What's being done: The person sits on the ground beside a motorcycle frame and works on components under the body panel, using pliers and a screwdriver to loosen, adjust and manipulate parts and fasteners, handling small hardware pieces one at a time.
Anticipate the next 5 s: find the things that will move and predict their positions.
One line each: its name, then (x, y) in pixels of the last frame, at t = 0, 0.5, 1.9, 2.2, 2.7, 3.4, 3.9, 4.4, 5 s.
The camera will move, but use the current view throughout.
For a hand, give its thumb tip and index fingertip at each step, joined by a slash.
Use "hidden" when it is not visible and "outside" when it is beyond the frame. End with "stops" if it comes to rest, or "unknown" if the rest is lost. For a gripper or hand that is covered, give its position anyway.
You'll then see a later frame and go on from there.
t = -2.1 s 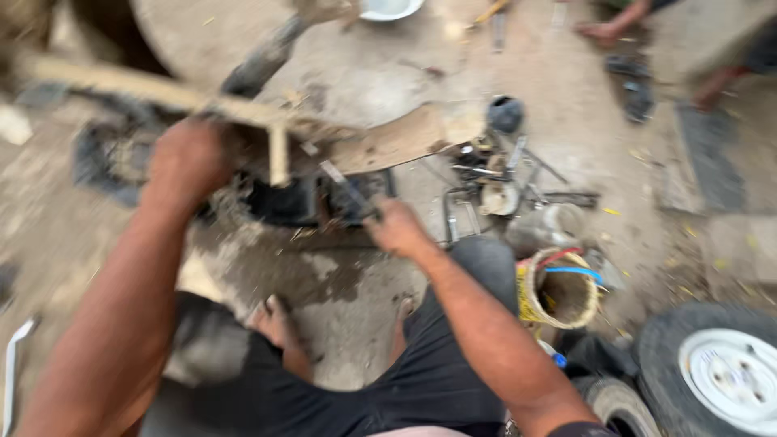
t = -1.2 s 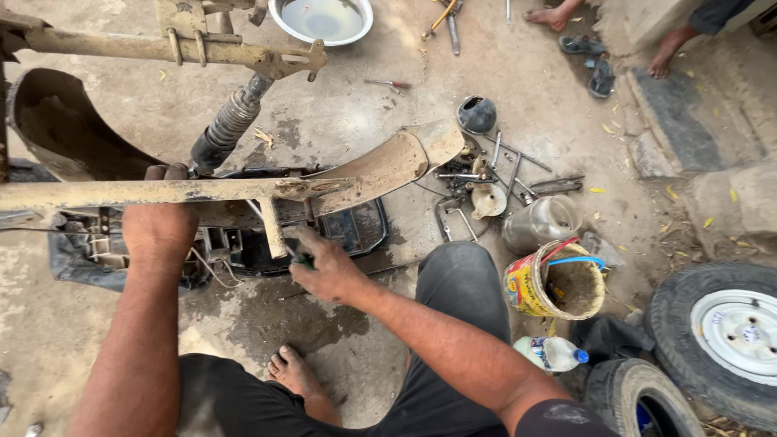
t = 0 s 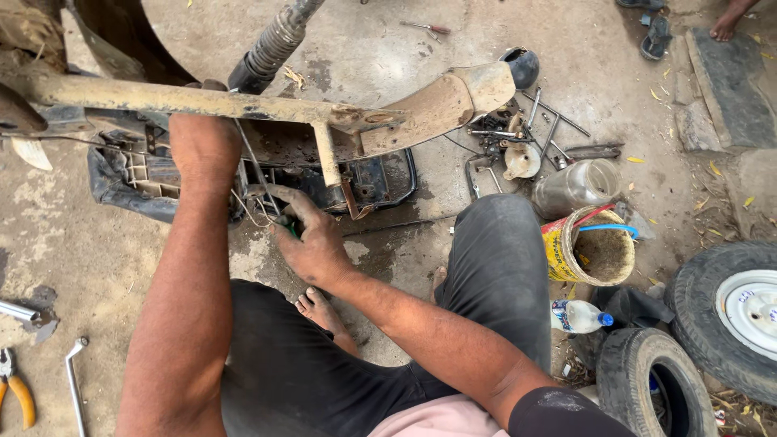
green-handled screwdriver: (267, 191) (270, 176) (259, 195) (237, 195) (252, 194) (260, 174) (266, 161) (250, 176) (239, 194)
left hand: (219, 106)/(216, 101) (203, 117)/(207, 108) (220, 107)/(222, 98) (220, 105)/(222, 90) (221, 114)/(221, 109) (230, 138)/(226, 138) (279, 167)/(257, 140) (259, 201)/(248, 197) (256, 209)/(236, 176)
right hand: (273, 231)/(270, 190) (270, 215)/(275, 191) (270, 207)/(257, 182) (228, 220)/(246, 176) (241, 195)/(261, 163) (235, 131)/(241, 128) (288, 91)/(279, 104) (269, 114)/(260, 124) (232, 108)/(228, 123)

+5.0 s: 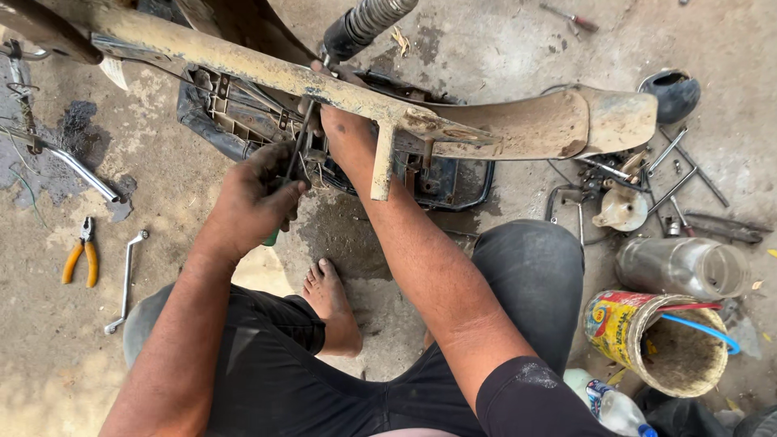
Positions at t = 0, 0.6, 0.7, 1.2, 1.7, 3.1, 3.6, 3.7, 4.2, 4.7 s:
green-handled screwdriver: (291, 168) (259, 99) (250, 92) (291, 151) (327, 131) (332, 128) (337, 180) (325, 182) (320, 207) (315, 231)
chrome tubular socket spanner: hidden (282, 67) (277, 63) (282, 67) hidden (306, 45) (321, 46) (318, 41) (304, 47) (303, 52)
left hand: (302, 190)/(295, 147) (199, 114)/(258, 97) (188, 126)/(249, 98) (301, 187)/(298, 138) (352, 151)/(318, 142) (336, 172)/(340, 160) (318, 188)/(318, 184) (309, 199)/(307, 200) (302, 188)/(305, 177) (139, 212)/(140, 206)
right hand: (315, 70)/(308, 86) (299, 54)/(303, 96) (297, 51)/(309, 100) (291, 56)/(289, 74) (291, 69)/(301, 67) (310, 41)/(317, 41) (336, 6)/(345, 62) (330, 8)/(353, 58) (309, 18)/(331, 51) (306, 24)/(338, 65)

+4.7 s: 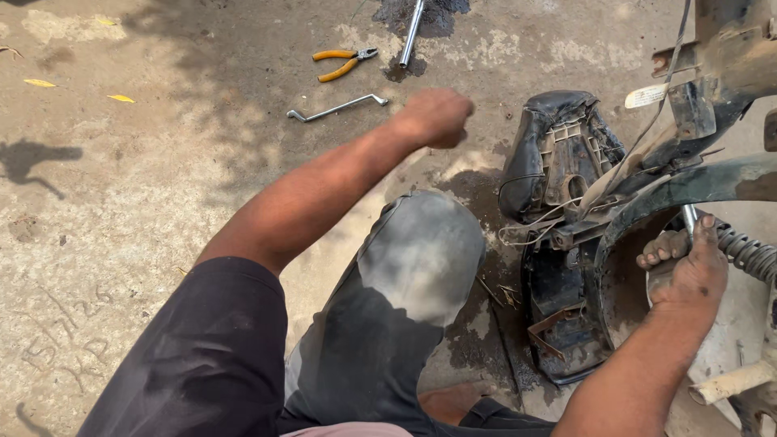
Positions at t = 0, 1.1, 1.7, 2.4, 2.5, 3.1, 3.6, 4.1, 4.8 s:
yellow-handled pliers: (344, 62) (344, 100) (511, 191) (625, 287) (614, 295) (662, 341) (725, 354) (666, 317) (661, 316)
left hand: (455, 129)/(457, 125) (372, 111)/(362, 94) (522, 182)/(524, 182) (646, 265)/(634, 266) (612, 284)/(603, 268) (708, 247)/(699, 252) (695, 243)/(694, 244) stops
right hand: (717, 215)/(686, 252) (712, 232)/(689, 262) (667, 250)/(624, 263) (668, 315)/(623, 264) (657, 284)/(617, 266) (644, 338)/(650, 339) (686, 367)/(681, 362) (648, 320)/(658, 316) (635, 319)/(659, 322)

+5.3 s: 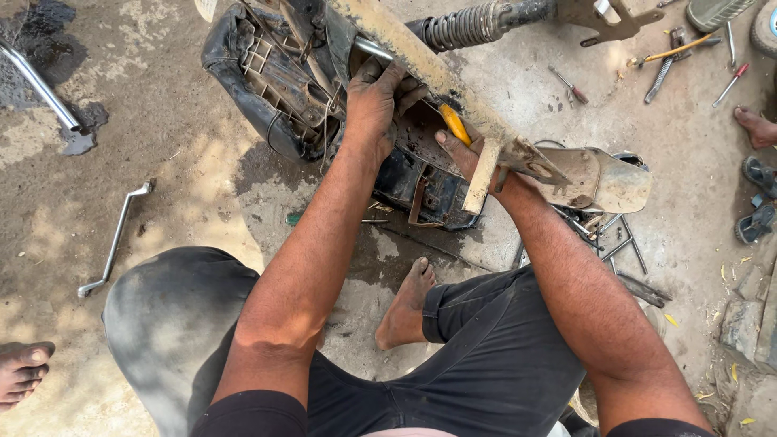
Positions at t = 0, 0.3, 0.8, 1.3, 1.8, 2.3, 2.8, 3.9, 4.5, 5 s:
yellow-handled pliers: (452, 121) (454, 122) (441, 128) (410, 131) (418, 131) (409, 125) (410, 121) (395, 157) (360, 246) (360, 246)
chrome tubular socket spanner: (378, 51) (376, 50) (375, 50) (377, 51) (375, 54) (398, 64) hidden hidden hidden hidden
left hand: (398, 60)/(403, 62) (394, 62)/(396, 62) (391, 54)/(394, 57) (394, 55)/(398, 61) (392, 64)/(389, 63) (377, 61)/(382, 55) (387, 54)/(392, 55) (380, 51)/(391, 55) (377, 53)/(383, 58) (382, 43)/(385, 51)
right hand: (438, 136)/(454, 114) (456, 145)/(471, 110) (430, 150)/(436, 138) (401, 169)/(404, 152) (411, 163)/(407, 151) (391, 143)/(409, 105) (389, 153)/(394, 139) (387, 186)/(383, 180) (407, 72)/(404, 66) (398, 48)/(389, 74)

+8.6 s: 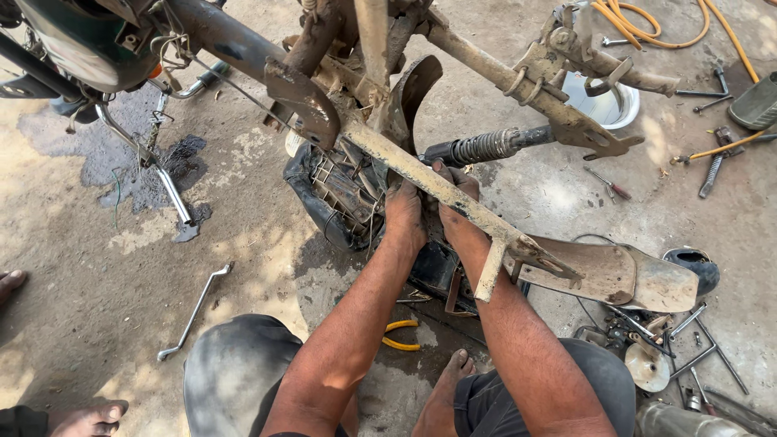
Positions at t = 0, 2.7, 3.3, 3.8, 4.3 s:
left hand: (415, 166)/(424, 173) (439, 185)/(446, 195) (422, 183)/(424, 185) (400, 180)/(409, 176) (382, 173)/(391, 166)
right hand: (439, 165)/(428, 180) (466, 182)/(459, 195) (464, 181)/(454, 194) (444, 174)/(434, 187) (410, 160)/(401, 171)

